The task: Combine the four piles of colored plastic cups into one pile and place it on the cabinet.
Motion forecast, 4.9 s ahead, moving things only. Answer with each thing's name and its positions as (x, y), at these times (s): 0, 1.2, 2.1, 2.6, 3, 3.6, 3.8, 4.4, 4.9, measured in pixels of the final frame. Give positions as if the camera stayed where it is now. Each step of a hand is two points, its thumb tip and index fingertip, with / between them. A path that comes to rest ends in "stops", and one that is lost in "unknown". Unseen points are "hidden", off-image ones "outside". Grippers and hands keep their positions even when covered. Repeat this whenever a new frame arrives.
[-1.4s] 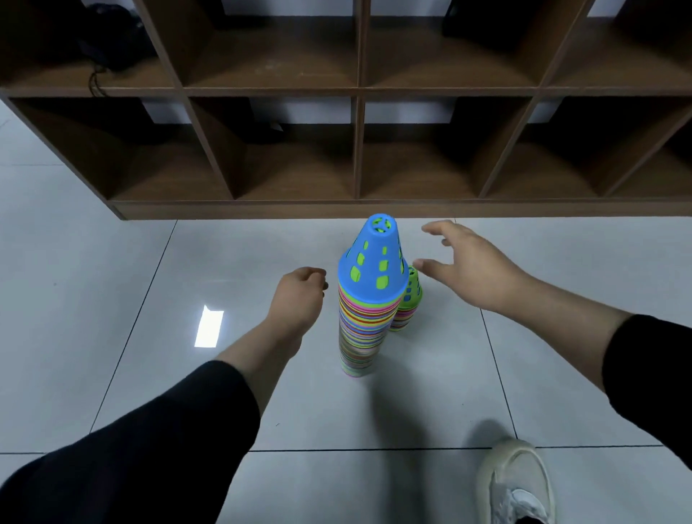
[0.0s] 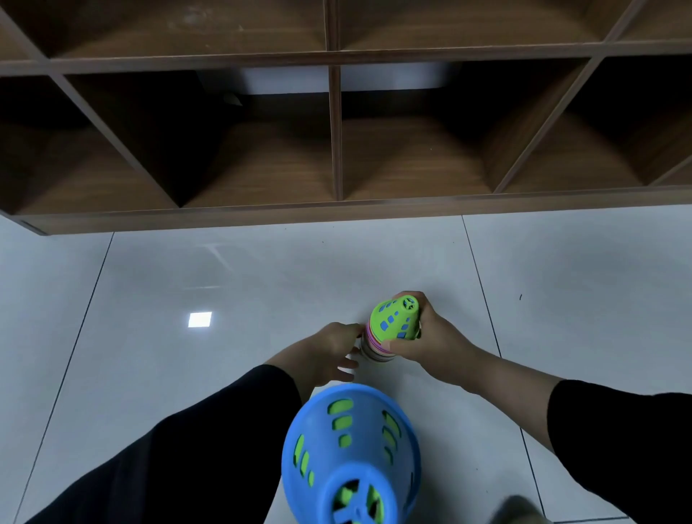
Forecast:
short stack of colored cups with green top: (391, 326) hidden hidden hidden hidden hidden hidden outside outside
tall stack of colored cups with blue top: (351, 459) (351, 459) (351, 459) (351, 459) (351, 459) (354, 462) (360, 455) (396, 361) (424, 339)
left hand: (368, 328)/(369, 346) (321, 130)/(339, 212) (167, 473)/(272, 386) (171, 499)/(225, 456) outside outside outside/(271, 498) (379, 506)/(357, 445) (393, 445)/(386, 426)
right hand: (389, 346)/(394, 308) (423, 93)/outside unknown

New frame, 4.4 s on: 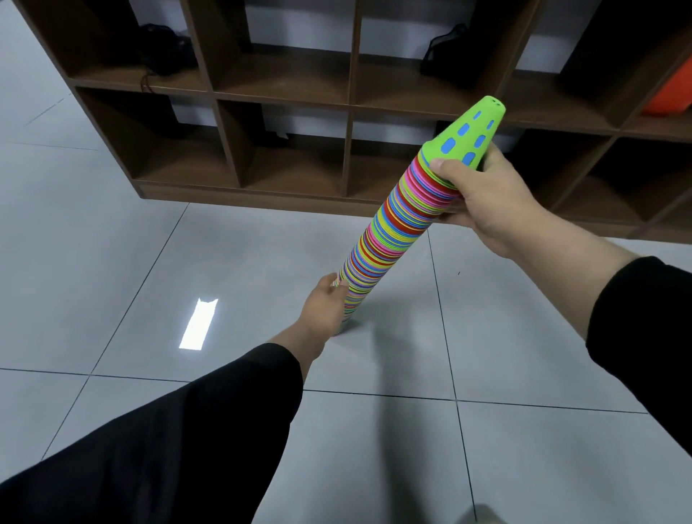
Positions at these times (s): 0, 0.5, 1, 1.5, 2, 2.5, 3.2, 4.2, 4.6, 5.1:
short stack of colored cups with green top: (438, 175) (495, 192) (515, 200) (519, 212) (517, 209) (508, 164) outside outside outside outside
tall stack of colored cups with blue top: (364, 268) (379, 272) (381, 280) (377, 289) (349, 269) (308, 202) (288, 50) outside (318, 18) (324, 45)
left hand: (344, 282)/(337, 273) (356, 290)/(353, 290) (345, 293)/(337, 299) (344, 307)/(330, 298) (289, 270)/(291, 271) (199, 152)/(205, 160) outside outside outside unknown
right hand: (430, 156)/(446, 145) (502, 176)/(508, 170) (526, 184)/(528, 179) (530, 196)/(530, 195) (530, 195)/(523, 203) (529, 148)/(510, 170) outside outside outside outside

